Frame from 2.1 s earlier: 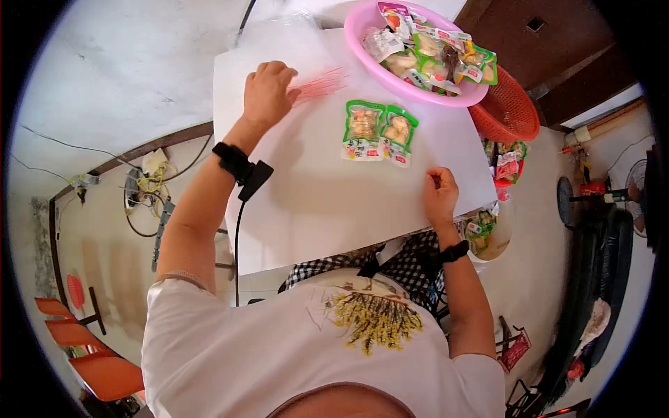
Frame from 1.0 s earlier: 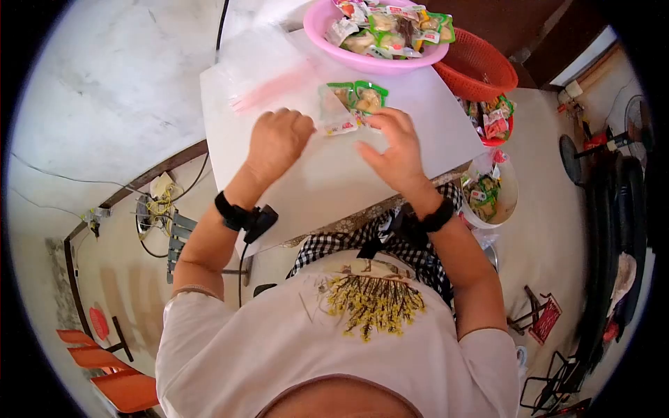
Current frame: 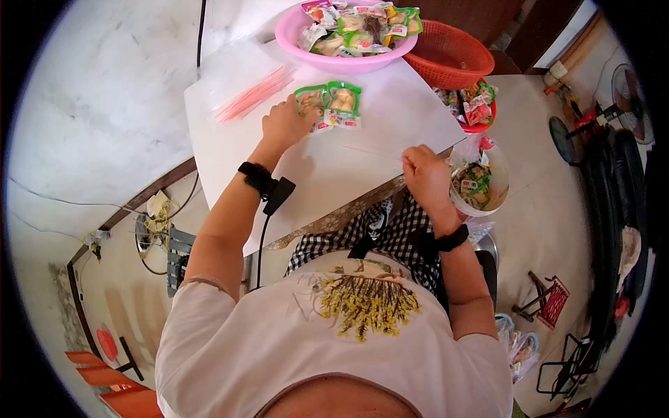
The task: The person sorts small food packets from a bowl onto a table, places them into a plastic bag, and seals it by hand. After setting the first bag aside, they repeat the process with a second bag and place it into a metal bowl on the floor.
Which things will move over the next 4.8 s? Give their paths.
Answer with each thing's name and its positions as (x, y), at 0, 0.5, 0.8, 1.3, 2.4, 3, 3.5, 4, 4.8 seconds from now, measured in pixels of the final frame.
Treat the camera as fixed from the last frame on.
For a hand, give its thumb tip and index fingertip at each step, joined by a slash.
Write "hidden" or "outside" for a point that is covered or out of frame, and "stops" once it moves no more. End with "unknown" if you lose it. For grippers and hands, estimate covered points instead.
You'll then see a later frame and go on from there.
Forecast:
clear zip bag: (378, 120) (377, 127) (381, 123) (357, 139) (294, 170) (292, 170) (288, 167) (293, 157) (266, 166)
green snack packet: (311, 106) (301, 106) (307, 135) (334, 181) (295, 149) (282, 152) (283, 139) (281, 130) (281, 130)
green snack packet: (343, 103) (343, 103) (343, 103) (343, 103) (343, 103) (343, 103) (343, 103) (343, 102) (308, 131)
left hand: (314, 117)/(294, 101) (303, 117)/(294, 107) (294, 142)/(295, 132) (313, 188)/(320, 180) (290, 174)/(287, 154) (305, 206)/(308, 186) (291, 174)/(290, 159) (294, 193)/(295, 177) (292, 173)/(305, 158)
right hand: (407, 161)/(409, 159) (398, 171)/(401, 170) (398, 166)/(402, 166) (381, 172)/(383, 170) (308, 219)/(297, 213) (313, 211)/(309, 205) (309, 219)/(308, 211) (349, 131)/(351, 110) (329, 140)/(313, 139)

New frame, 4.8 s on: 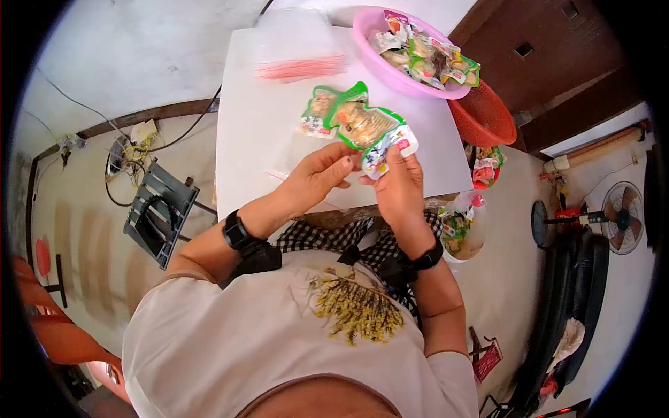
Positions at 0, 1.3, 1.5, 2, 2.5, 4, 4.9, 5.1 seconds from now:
clear zip bag: (319, 141) (332, 144) (335, 140) (348, 138) (352, 141) (361, 135) stops
green snack packet: (369, 127) (290, 215) (305, 202) (343, 155) (359, 142) (380, 129) stops
purple and silver snack packet: (384, 41) (384, 41) (384, 41) (384, 41) (384, 41) (384, 41) (390, 38) (373, 27)
left hand: (348, 160)/(357, 151) (273, 222)/(285, 216) (291, 206)/(303, 200) (331, 162)/(340, 155) (351, 167)/(358, 157) (359, 175)/(379, 154) (385, 47)/(380, 37) (362, 21)/(357, 19)
right hand: (392, 146)/(375, 137) (340, 189)/(345, 189) (338, 188)/(343, 186) (334, 191)/(336, 188) (341, 189)/(344, 186) (364, 183)/(367, 178) stops

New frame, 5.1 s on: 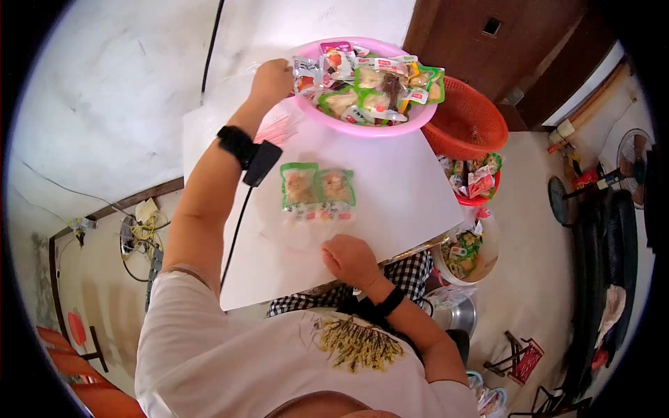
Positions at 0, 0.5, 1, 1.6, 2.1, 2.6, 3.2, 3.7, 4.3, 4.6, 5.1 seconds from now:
clear zip bag: (314, 207) (306, 208) (293, 220) (290, 217) (294, 213) (299, 209) (311, 203) (312, 201) (302, 204) (294, 215) (291, 219)
green snack packet: (300, 190) (300, 190) (297, 188) (296, 166) hidden hidden (297, 163) (297, 163) (297, 163) (291, 168) (286, 174)
green snack packet: (337, 194) (337, 194) (330, 204) (329, 206) (330, 203) (333, 198) (333, 198) (333, 198) (333, 198) (331, 200) (328, 204)
purple and silver snack packet: (305, 76) (223, 221) (272, 260) (297, 194) (300, 186) (301, 187) (301, 187) (301, 187) (301, 187) (299, 192) (296, 197)
purple and silver snack packet: (338, 60) (338, 60) (338, 60) (338, 60) (338, 60) (338, 60) (341, 59) (336, 56) (220, 213) (229, 244) (230, 247)
left hand: (291, 74)/(287, 74) (200, 232)/(211, 219) (259, 267)/(268, 257) (289, 205)/(293, 191) (294, 212)/(296, 212) (276, 275)/(287, 270) (332, 63)/(328, 67) (318, 65)/(320, 63) (208, 223)/(215, 221) (217, 263)/(217, 266) (223, 256)/(217, 247)
right hand: (326, 254)/(328, 249) (320, 249)/(327, 248) (306, 251)/(307, 246) (292, 262)/(290, 256) (293, 262)/(292, 256) (306, 256)/(304, 251) (316, 251)/(315, 248) (318, 251)/(318, 248) (313, 248)/(314, 245) (315, 253)/(316, 250) (314, 260)/(316, 257)

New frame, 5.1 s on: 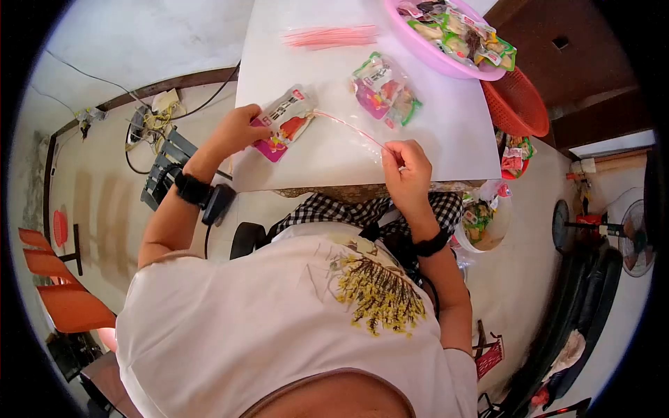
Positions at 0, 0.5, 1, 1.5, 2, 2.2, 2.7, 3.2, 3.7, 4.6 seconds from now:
clear zip bag: (374, 102) (379, 103) (386, 99) (387, 103) (382, 106) (382, 103) (390, 95) (428, 88) (423, 116) (422, 118)
green snack packet: (368, 68) (373, 70) (375, 69) (377, 70) (375, 71) (374, 70) (378, 71) (392, 99) (376, 132) (375, 139)
green snack packet: (402, 108) (407, 109) hidden hidden hidden hidden (413, 98) (423, 114) (410, 155) (415, 150)
purple and silver snack packet: (378, 88) (383, 90) (379, 85) (381, 85) (380, 87) (381, 84) (382, 85) (401, 90) (402, 117) (396, 118)
purple and silver snack packet: (282, 122) (318, 154) (389, 103) (401, 104) (402, 105) (402, 105) (408, 102) (432, 97) (436, 130) (432, 127)
left hand: (269, 131)/(262, 123) (291, 147)/(295, 151) (373, 114)/(383, 110) (364, 128)/(376, 118) (317, 139)/(341, 128) (321, 122)/(344, 111) (332, 92)/(336, 86) (379, 49)/(380, 44) (391, 46)/(390, 45) (407, 58)/(408, 62)
right hand: (384, 151)/(387, 148) (390, 145)/(390, 135) (385, 148)/(384, 135) (383, 156)/(386, 142) (381, 173)/(378, 162) (393, 169)/(390, 159) (419, 145)/(423, 141) (484, 102)/(494, 102) (489, 117)/(499, 121) (457, 96)/(467, 66)

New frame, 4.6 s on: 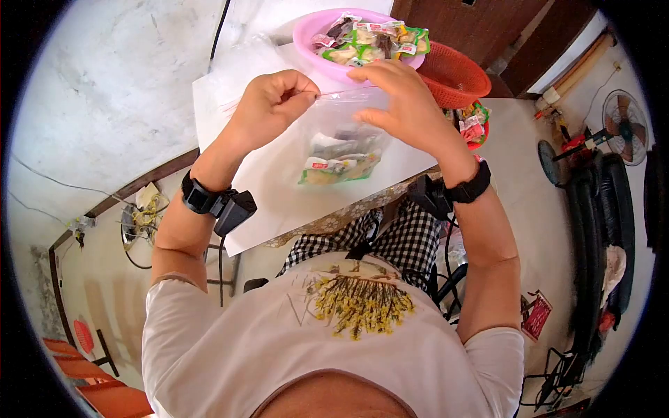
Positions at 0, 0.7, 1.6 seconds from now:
left hand: (310, 96)/(313, 99) (320, 110)/(322, 103) (320, 103)/(318, 103)
right hand: (362, 107)/(359, 78) (358, 110)/(363, 104) (353, 110)/(356, 105)

